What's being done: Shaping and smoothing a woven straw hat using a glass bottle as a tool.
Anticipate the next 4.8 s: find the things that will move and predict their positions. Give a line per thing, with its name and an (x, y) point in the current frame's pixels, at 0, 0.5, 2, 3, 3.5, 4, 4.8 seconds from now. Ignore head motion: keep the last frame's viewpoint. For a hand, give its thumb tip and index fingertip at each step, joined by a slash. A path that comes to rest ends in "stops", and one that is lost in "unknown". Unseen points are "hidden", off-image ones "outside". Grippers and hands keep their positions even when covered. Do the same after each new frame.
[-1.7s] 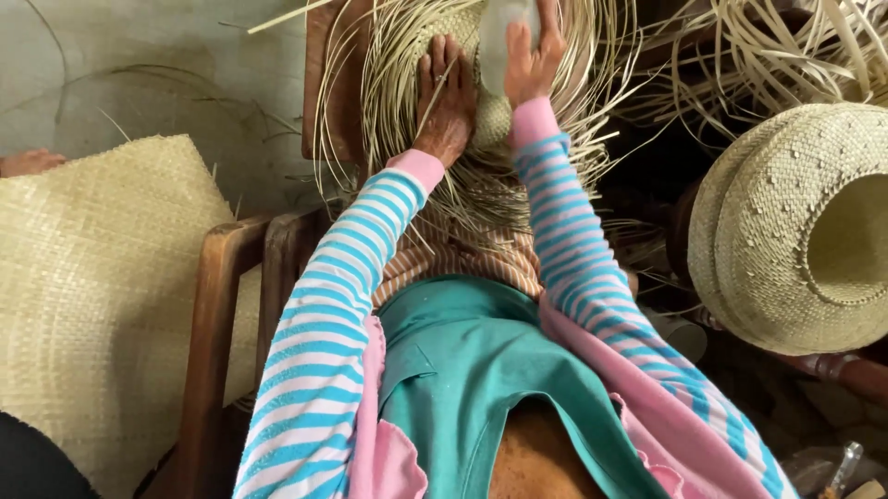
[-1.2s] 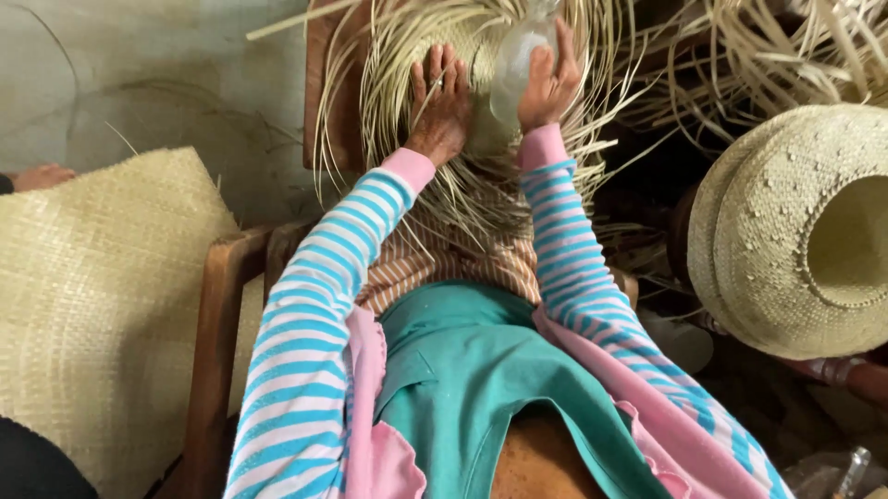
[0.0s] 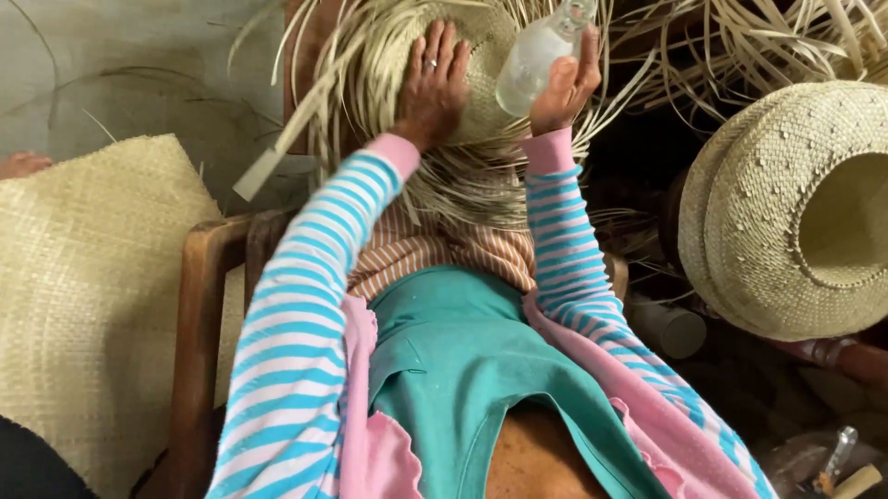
clear glass bottle: (538, 58) (496, 85) (489, 104) (490, 95) (483, 48) (500, 67) (531, 102)
partly woven straw hat with loose strands: (463, 75) (457, 79) (445, 82) (450, 79) (450, 77) (456, 78) (466, 82)
left hand: (454, 81)/(454, 37) (429, 97)/(436, 52) (448, 90)/(436, 47) (454, 93)/(437, 50) (453, 95)/(444, 52) (468, 90)/(452, 49) (459, 92)/(450, 50)
right hand: (571, 61)/(579, 24) (513, 89)/(512, 49) (505, 115)/(508, 71) (509, 92)/(512, 51) (499, 45)/(519, 8) unknown

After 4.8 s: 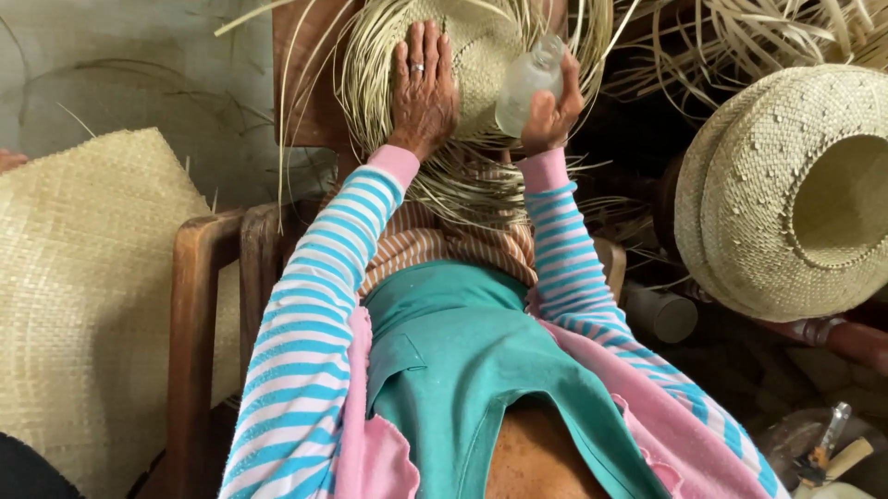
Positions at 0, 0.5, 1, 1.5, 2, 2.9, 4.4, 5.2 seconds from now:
clear glass bottle: (529, 86) (524, 65) (493, 8) (471, 1) (485, 7) (531, 66) (540, 17) (518, 79)
partly woven straw hat with loose strands: (461, 67) (454, 58) (451, 51) (447, 50) (452, 49) (463, 45) (473, 47) (467, 53)
left hand: (453, 77)/(443, 33) (461, 78)/(439, 31) (454, 72)/(440, 29) (459, 71)/(444, 26) (464, 69)/(449, 26) (466, 62)/(449, 14) (481, 62)/(456, 17) (470, 63)/(455, 17)
right hand: (544, 77)/(548, 35) (543, 55)/(554, 14) (513, 1)/outside (490, 5)/outside (515, 19)/outside (553, 71)/(553, 27) (568, 6)/outside (537, 82)/(541, 38)

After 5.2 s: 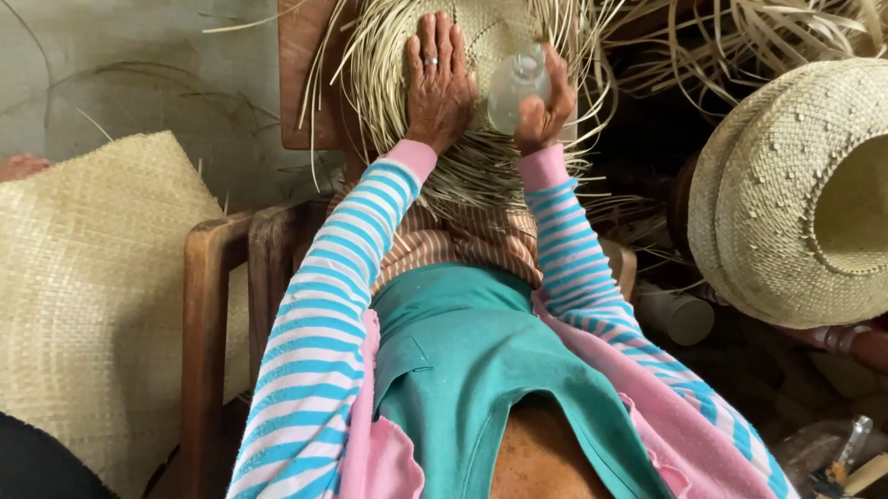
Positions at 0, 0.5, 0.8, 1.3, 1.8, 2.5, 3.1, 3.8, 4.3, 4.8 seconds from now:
clear glass bottle: (518, 89) (502, 90) (493, 41) (487, 28) (495, 39) (534, 32) (543, 24) (535, 39) (508, 30) outside
right hand: (537, 91)/(541, 47) (523, 90)/(525, 43) (520, 42)/outside (521, 5)/outside (527, 32)/outside (584, 6)/outside (586, 3)/outside (561, 35)/outside (536, 18)/outside outside

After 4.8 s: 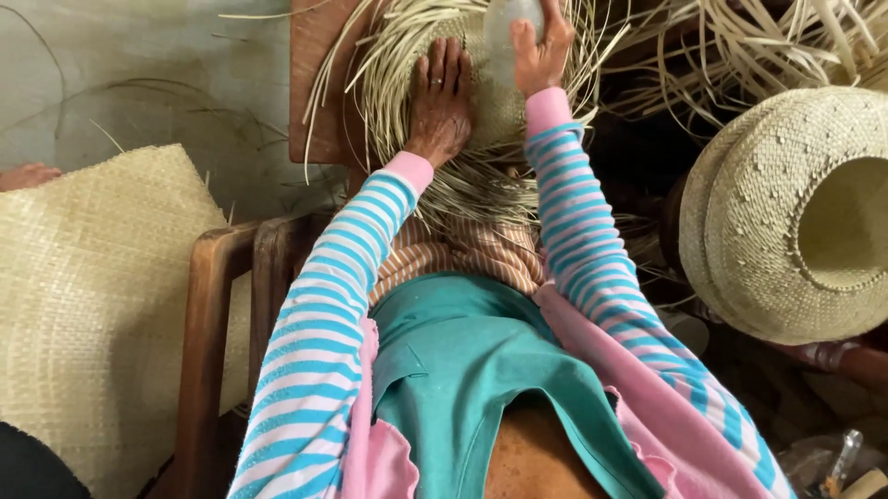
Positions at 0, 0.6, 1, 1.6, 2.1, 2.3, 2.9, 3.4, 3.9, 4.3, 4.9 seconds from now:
clear glass bottle: (506, 30) (519, 100) (503, 60) (487, 49) (531, 57) (526, 49) (505, 54) (506, 78) (513, 105) (495, 55) (497, 62)
left hand: (469, 88)/(461, 49) (462, 88)/(444, 49) (472, 98)/(458, 62) (470, 100)/(461, 62) (476, 100)/(465, 61) (443, 95)/(462, 52) (458, 97)/(460, 55) (454, 94)/(458, 55) (453, 92)/(458, 52) (453, 95)/(459, 55) (467, 93)/(461, 54)
right hand: (532, 29)/outside (547, 114)/(554, 81) (531, 66)/(546, 38) (514, 36)/(531, 12) (555, 64)/(564, 26) (552, 35)/(565, 1) (531, 42)/(543, 12) (532, 79)/(544, 42) (533, 113)/(539, 69) (526, 38)/(548, 15) (531, 40)/(545, 16)

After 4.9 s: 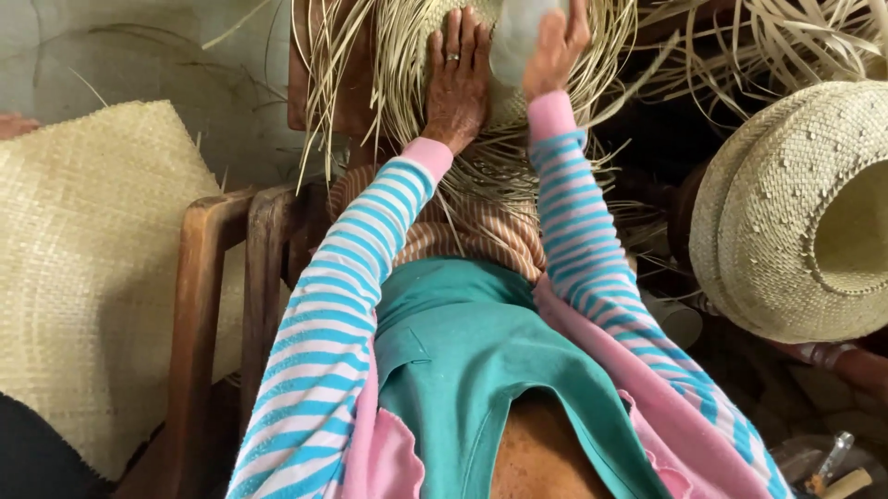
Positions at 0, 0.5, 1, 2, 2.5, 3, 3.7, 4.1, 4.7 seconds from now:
clear glass bottle: (519, 36) (510, 30) (526, 41) (521, 35) (519, 32) (527, 40) (517, 8) (540, 46) (512, 27)
partly woven straw hat with loose strands: (486, 53) (485, 57) (488, 51) (483, 48) (482, 46) (482, 43) (483, 35) (476, 29) (473, 33)
left hand: (485, 69)/(483, 25) (473, 70)/(484, 25) (493, 67)/(479, 20) (502, 56)/(488, 13) (495, 55)/(484, 13) (501, 58)/(481, 12) (479, 57)/(476, 11) (453, 44)/outside (470, 58)/(454, 13)
right hand: (559, 14)/outside (602, 23)/outside (560, 53)/(580, 19) unknown

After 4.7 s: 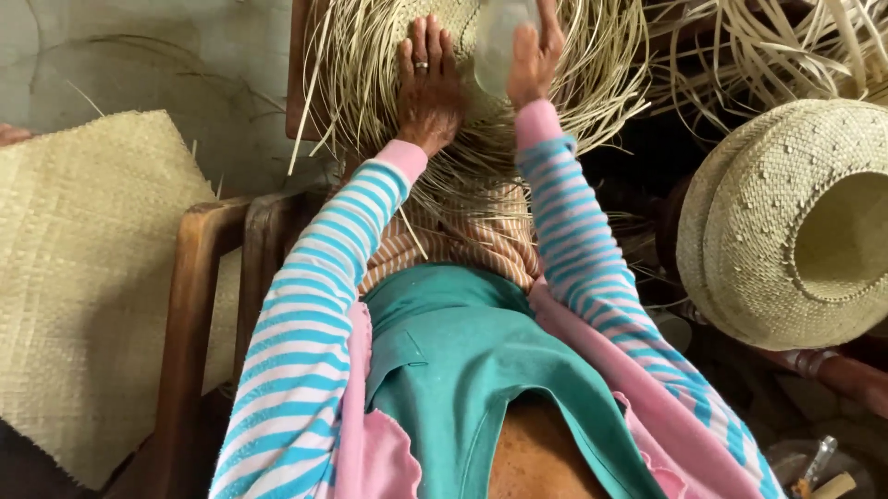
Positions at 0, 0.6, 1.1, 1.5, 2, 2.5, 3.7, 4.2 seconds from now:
clear glass bottle: (501, 44) (501, 49) (494, 24) (526, 70) (483, 30) (482, 31) (531, 84) (526, 89)
left hand: (461, 73)/(445, 31) (465, 74)/(448, 29) (443, 65)/(445, 20) (432, 73)/(449, 25) (463, 73)/(447, 32) (475, 76)/(454, 31) stops
right hand: (528, 27)/outside (529, 30)/outside outside (554, 77)/(571, 42) (513, 2)/outside outside (556, 93)/(568, 54) (546, 91)/(560, 52)

